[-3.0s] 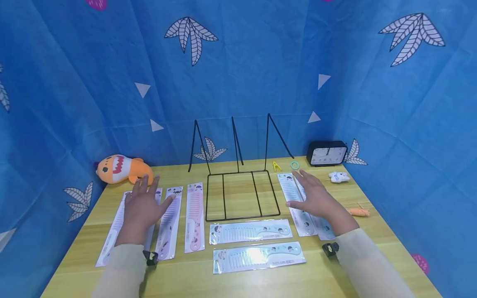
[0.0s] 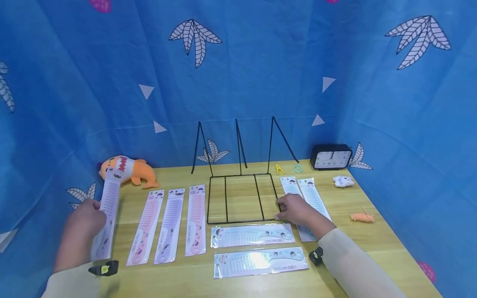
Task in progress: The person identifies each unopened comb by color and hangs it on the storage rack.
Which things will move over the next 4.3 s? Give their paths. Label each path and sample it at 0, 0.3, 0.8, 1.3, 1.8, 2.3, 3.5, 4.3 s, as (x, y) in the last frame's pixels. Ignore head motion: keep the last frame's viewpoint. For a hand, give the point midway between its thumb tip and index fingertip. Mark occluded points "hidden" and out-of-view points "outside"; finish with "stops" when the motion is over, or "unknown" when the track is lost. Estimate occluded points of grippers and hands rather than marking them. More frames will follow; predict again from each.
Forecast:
packaged purple comb: (109, 213) (132, 190) (179, 190) (195, 199) (199, 193) (203, 170) (202, 152) (202, 152)
left hand: (103, 210) (126, 192) (179, 193) (190, 202) (195, 196) (199, 175) (198, 158) (184, 170)

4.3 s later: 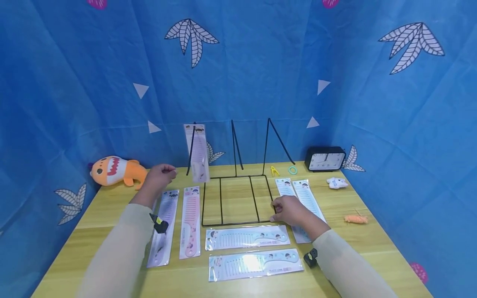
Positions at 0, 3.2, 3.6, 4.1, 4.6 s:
packaged pink comb: hidden hidden (135, 198) (154, 187) (198, 198)

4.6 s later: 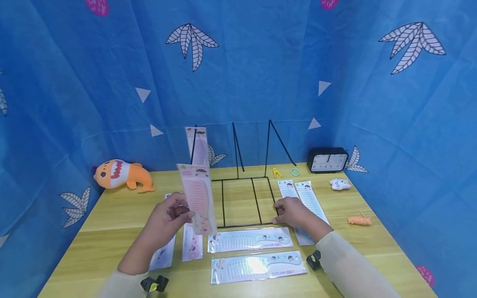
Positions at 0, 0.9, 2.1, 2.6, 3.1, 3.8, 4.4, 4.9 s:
packaged pink comb: (198, 199) (239, 199) (235, 161) (235, 157) stops
packaged purple comb: (165, 252) (165, 252) (165, 252) (165, 252) (165, 252) (165, 252) (165, 252) (162, 227)
left hand: (195, 206) (232, 205) (230, 166) (231, 164) (230, 163) (225, 180) (175, 211) (167, 223)

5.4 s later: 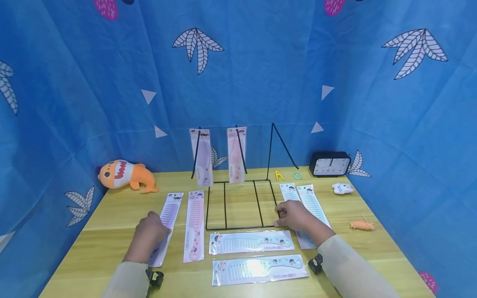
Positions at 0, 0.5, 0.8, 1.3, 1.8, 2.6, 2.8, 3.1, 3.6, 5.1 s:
packaged purple comb: (168, 226) (166, 226) (162, 228) (161, 213) (172, 196) (199, 206) (199, 206) (199, 204) (201, 188) (202, 163)
left hand: (162, 223) (163, 225) (159, 222) (156, 208) (170, 198) (195, 209) (194, 208) (194, 207) (194, 192) (197, 166)

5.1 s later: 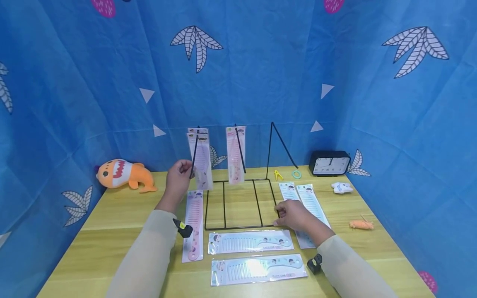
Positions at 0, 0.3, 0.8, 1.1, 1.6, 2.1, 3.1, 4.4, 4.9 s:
packaged pink comb: (194, 224) (194, 224) (194, 224) (194, 224) (193, 227) (179, 228) (166, 228) (164, 212) (162, 201)
left hand: (195, 166) (196, 166) (195, 176) (194, 197) (194, 213) (178, 217) (164, 223) (159, 203) (163, 195)

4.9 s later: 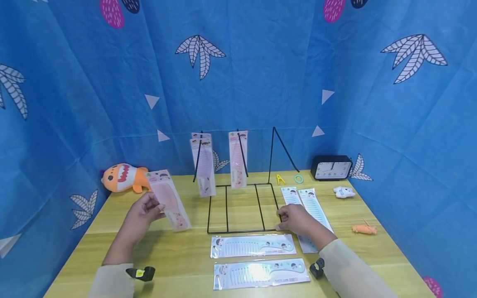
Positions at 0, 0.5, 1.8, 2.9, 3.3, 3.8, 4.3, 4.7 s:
packaged pink comb: (169, 200) (182, 208) (241, 205) (243, 194) (239, 177) (240, 167) (238, 164) (239, 163)
left hand: (167, 199) (180, 205) (233, 206) (236, 195) (233, 178) (234, 170) (234, 167) (233, 166)

